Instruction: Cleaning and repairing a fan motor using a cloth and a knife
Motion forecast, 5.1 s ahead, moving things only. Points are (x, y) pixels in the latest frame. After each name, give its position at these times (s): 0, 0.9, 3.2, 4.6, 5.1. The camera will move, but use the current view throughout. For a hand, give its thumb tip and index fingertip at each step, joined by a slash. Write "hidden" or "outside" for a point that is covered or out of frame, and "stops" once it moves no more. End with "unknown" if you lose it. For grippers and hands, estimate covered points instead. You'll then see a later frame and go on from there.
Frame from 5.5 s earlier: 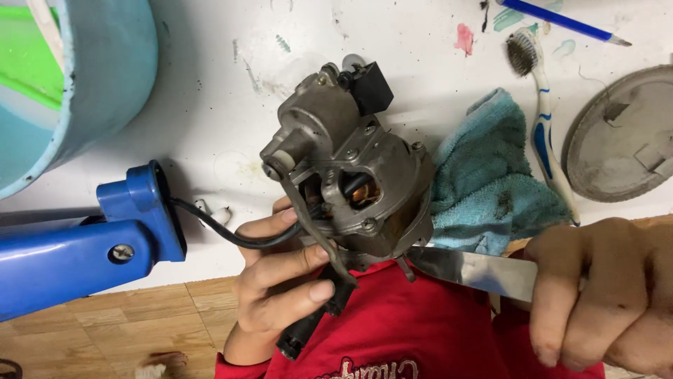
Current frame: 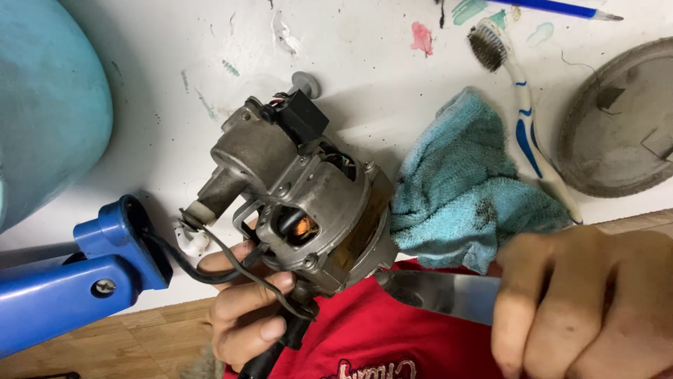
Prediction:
grey metal fan motor: (305, 200) (302, 195) (286, 205) (316, 182) (315, 180)
knife with yellow handle: (478, 298) (492, 255) hidden hidden hidden
left hand: (267, 341)/(276, 332) (293, 330)/(269, 325) (327, 332)/(378, 330) (367, 287)/(394, 306) (361, 287)/(393, 304)

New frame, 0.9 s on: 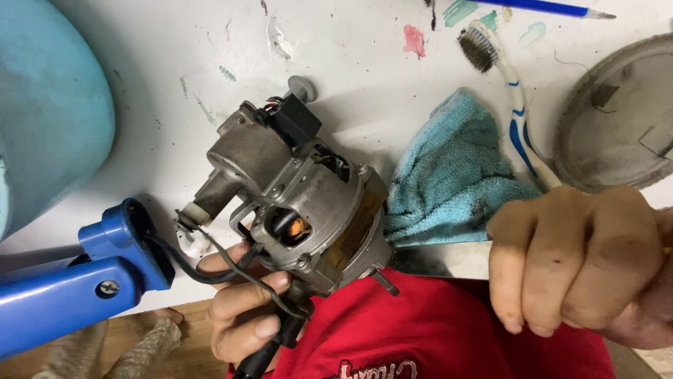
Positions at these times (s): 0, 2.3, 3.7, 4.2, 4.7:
grey metal fan motor: (300, 200) (279, 212) (308, 190) (308, 188) (300, 185)
left hand: (292, 332)/(268, 328) (318, 336)/(366, 334) (358, 291)/(382, 310) (352, 292)/(382, 308) (367, 280)/(352, 309)
right hand: (656, 311)/(665, 292) outside unknown

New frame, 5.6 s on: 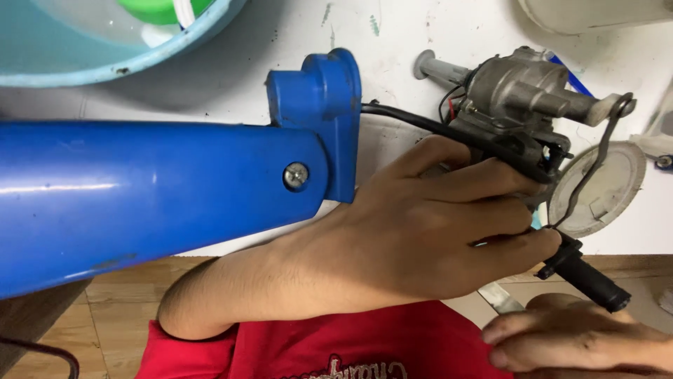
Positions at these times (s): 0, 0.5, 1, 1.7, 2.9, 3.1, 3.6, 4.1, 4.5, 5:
grey metal fan motor: (512, 126) (518, 125) (526, 124) (527, 126) (543, 130) (543, 129) (546, 130) stops
knife with yellow handle: (507, 302) (547, 312) (539, 304) (503, 294) (555, 297) (546, 296) (550, 296) (556, 295) (549, 289) (537, 288)
left hand: (538, 213)/(542, 230) (538, 220)/(546, 233) (519, 239)/(560, 233) (523, 244)/(557, 234) (531, 246)/(566, 235) (529, 246)/(564, 234) (532, 245)/(565, 234) (535, 245)/(562, 237) stops
right hand: outside/(493, 371) outside/(538, 366) outside outside outside outside outside outside (665, 359)/(661, 373) outside

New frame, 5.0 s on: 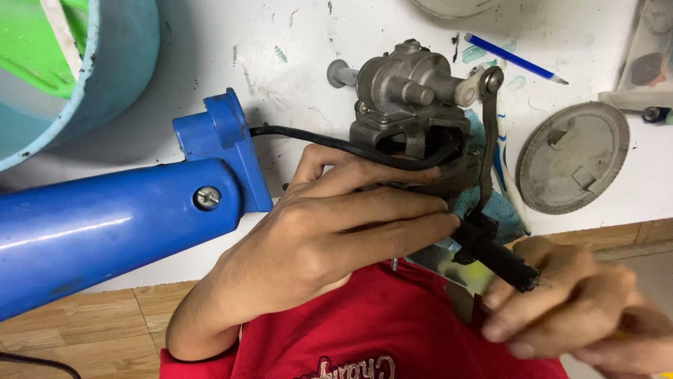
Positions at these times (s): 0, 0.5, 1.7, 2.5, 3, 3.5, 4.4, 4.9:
knife with yellow handle: (475, 277) (488, 283) (482, 291) (530, 270) (513, 283) (462, 288) (479, 321) (584, 286)
left hand: (414, 234)/(449, 222) (415, 230)/(450, 219) (417, 234)/(450, 223) (423, 232)/(454, 227) (423, 247)/(457, 232) (420, 226)/(453, 224) (424, 250)/(458, 236) (427, 244)/(459, 230)
right hand: (614, 338)/(590, 363) (595, 360)/(592, 373) (612, 376)/outside (628, 327)/(651, 360) outside/(646, 370) (491, 309)/(460, 331) outside/(470, 338) unknown

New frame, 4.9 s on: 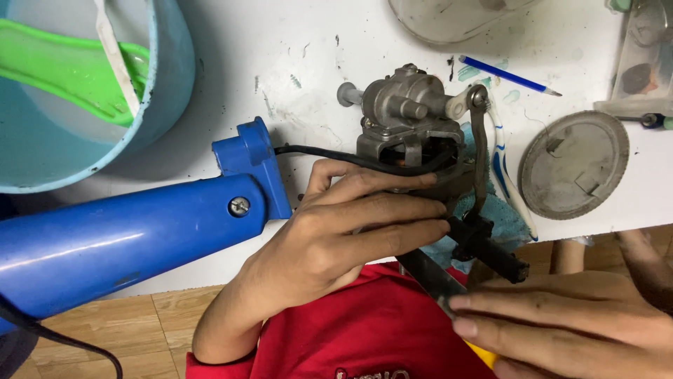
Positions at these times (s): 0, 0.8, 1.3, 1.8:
grey metal fan motor: (412, 142) (389, 165) (397, 161) (397, 161)
knife with yellow handle: (559, 276) outside (582, 148) (602, 123)
left hand: (414, 240)/(444, 228) (403, 248)/(421, 244) (385, 311)/(400, 313) (422, 281)/(426, 268)

